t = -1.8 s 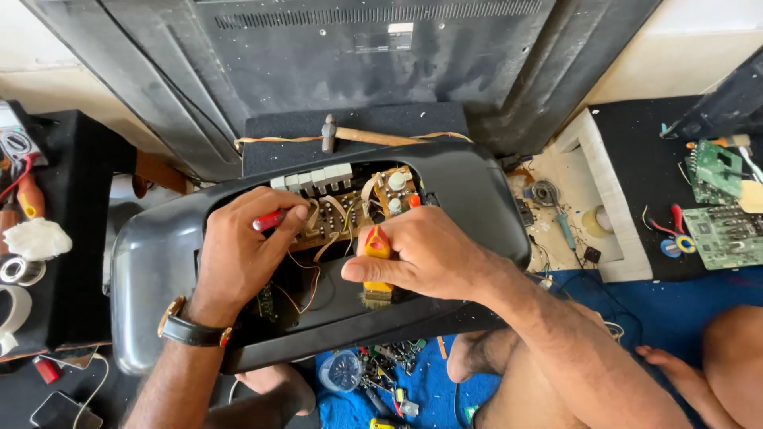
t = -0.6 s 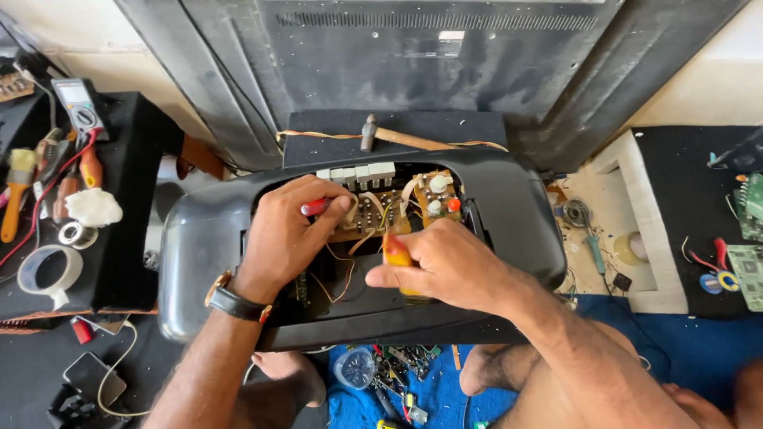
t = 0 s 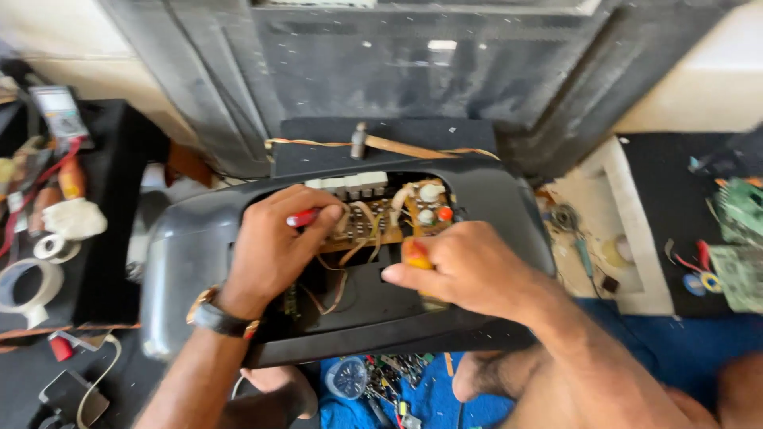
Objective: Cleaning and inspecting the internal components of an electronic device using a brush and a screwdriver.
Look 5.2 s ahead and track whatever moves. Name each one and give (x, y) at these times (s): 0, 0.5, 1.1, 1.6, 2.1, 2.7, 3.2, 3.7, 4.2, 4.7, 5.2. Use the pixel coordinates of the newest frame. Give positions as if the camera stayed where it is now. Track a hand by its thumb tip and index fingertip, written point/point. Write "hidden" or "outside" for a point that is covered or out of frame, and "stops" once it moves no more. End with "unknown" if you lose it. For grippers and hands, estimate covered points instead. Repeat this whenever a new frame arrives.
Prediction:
yellow-handled brush with red tip: (421, 269) (435, 256) (433, 263) (432, 261) (435, 264) (431, 262) (430, 262) (431, 266) (430, 266) (425, 255) (430, 250)
right hand: (391, 272)/(440, 282) (411, 273)/(428, 278) (409, 270)/(450, 278) (409, 268)/(447, 275) (411, 272)/(444, 279) (408, 277)/(434, 273) (410, 278)/(437, 275) (412, 272)/(454, 279) (406, 278)/(454, 274) (401, 266)/(455, 263) (407, 258)/(452, 261)

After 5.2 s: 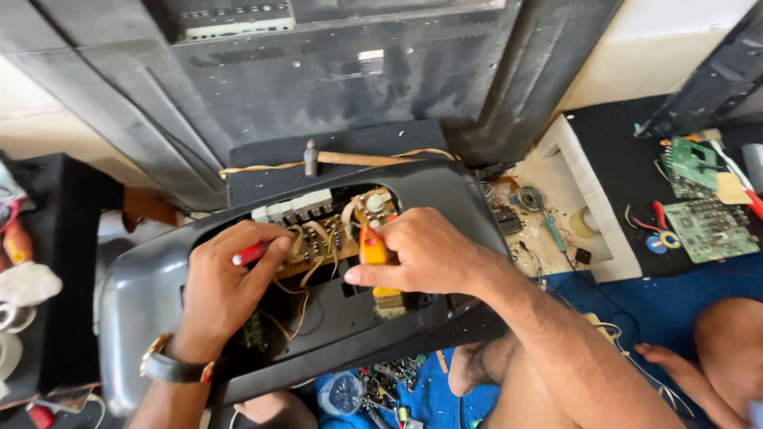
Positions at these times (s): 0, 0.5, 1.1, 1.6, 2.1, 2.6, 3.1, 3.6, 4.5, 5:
right hand: (355, 280)/(403, 274) (357, 271)/(390, 276) (356, 267)/(385, 273) (357, 262)/(390, 270) (352, 268)/(392, 271) (353, 265)/(383, 268) (349, 264)/(387, 269) (346, 268)/(394, 268) (341, 271)/(393, 269) (346, 272)/(399, 271)

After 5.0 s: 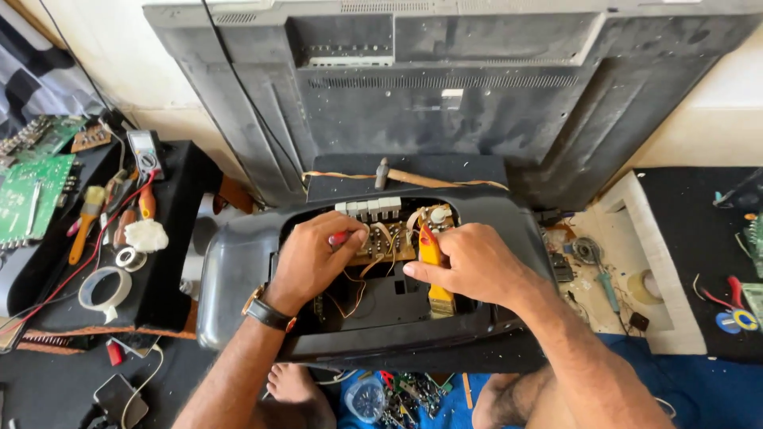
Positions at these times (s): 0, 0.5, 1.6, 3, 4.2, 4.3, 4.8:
yellow-handled brush with red tip: (433, 266) (438, 264) (422, 277) (427, 278) (421, 285) stops
left hand: (362, 234)/(363, 236) (365, 232)/(366, 234) (370, 235)/(374, 232) (361, 227)/(360, 216) (357, 229)/(358, 216) (358, 229)/(359, 215) (364, 228)/(365, 215)
right hand: (411, 268)/(455, 277) (415, 267)/(461, 277) (401, 285)/(421, 290) (413, 293)/(426, 292) (407, 300)/(417, 300) (408, 298)/(416, 297) (405, 295)/(414, 294)

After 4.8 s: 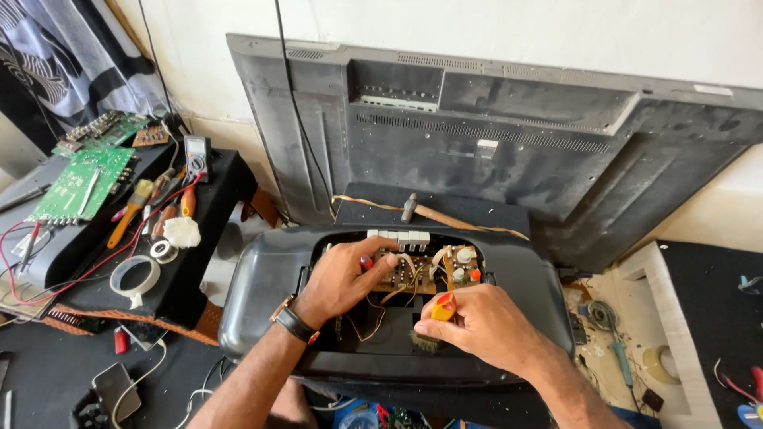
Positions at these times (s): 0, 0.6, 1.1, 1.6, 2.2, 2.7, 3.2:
yellow-handled brush with red tip: (438, 319) (429, 321) (434, 320) (433, 319) (425, 318) stops
right hand: (422, 330)/(431, 330) (414, 330)/(421, 326) (420, 330)/(426, 325) (417, 324)/(428, 320) (415, 327)/(416, 319) (415, 324)/(419, 320) (407, 323)/(411, 322)

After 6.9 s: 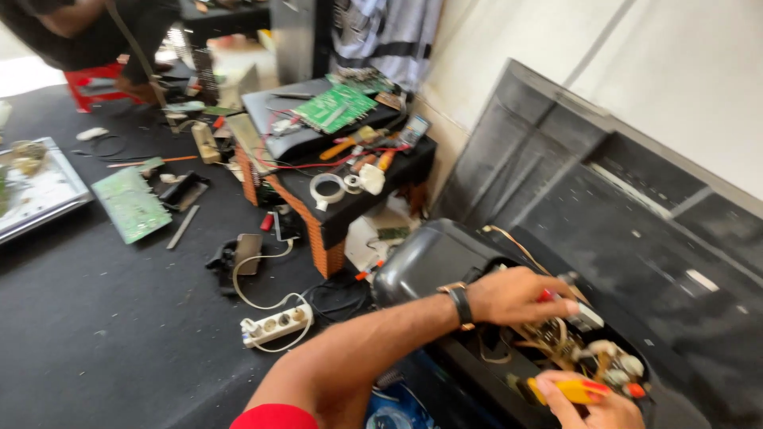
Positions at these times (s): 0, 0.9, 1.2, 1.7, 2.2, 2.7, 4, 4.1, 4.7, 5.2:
yellow-handled brush with red tip: (560, 391) (596, 355) (553, 352) (575, 348) (587, 338) (577, 335) (589, 395) (577, 391) (579, 394) (562, 374)
red-handled screwdriver: (547, 296) (479, 214) (478, 215) (471, 217) (471, 211) (470, 214) (498, 261) (496, 260) (507, 263) (503, 254)
left hand: (566, 309)/(564, 305) (498, 202)/(508, 212) (495, 204)/(505, 217) (489, 205)/(501, 218) (488, 204)/(498, 217) (487, 204)/(497, 215) (501, 264)/(506, 254) (499, 261)/(507, 249) (509, 266)/(508, 260) (506, 253)/(498, 257)
right hand: (550, 392)/(547, 387) (585, 356)/(580, 336) (551, 347)/(533, 339) (563, 349)/(556, 324) (579, 344)/(573, 318) (575, 346)/(565, 319) (590, 394)/(573, 376) (576, 390)/(563, 372) (585, 394)/(566, 378) (573, 377)/(560, 365)

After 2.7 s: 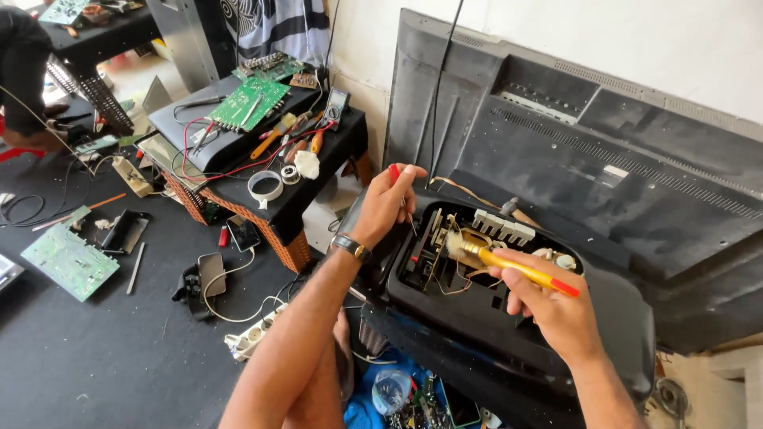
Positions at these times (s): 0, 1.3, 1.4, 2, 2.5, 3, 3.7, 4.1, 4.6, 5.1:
yellow-handled brush with red tip: (510, 266) (533, 316) (523, 315) (529, 317) (517, 306) (516, 314) (510, 318) stops
red-handled screwdriver: (397, 182) (434, 220) (432, 219) (443, 219) (439, 212) (438, 215) (429, 212) stops
left hand: (409, 169)/(423, 177) (437, 221)/(440, 211) (436, 220)/(440, 206) (445, 222)/(444, 216) (441, 210)/(437, 216) (438, 219)/(434, 216) (434, 213)/(426, 216) (436, 214)/(416, 224) (434, 220)/(433, 207) (439, 217)/(416, 226)
right hand: (510, 276)/(499, 254) (533, 314)/(518, 303) (521, 314)/(509, 302) (533, 316)/(517, 307) (526, 305)/(515, 298) (516, 314)/(505, 307) (506, 315)/(496, 305) (509, 317)/(498, 308) (507, 319)/(497, 311) (512, 320)/(500, 314)

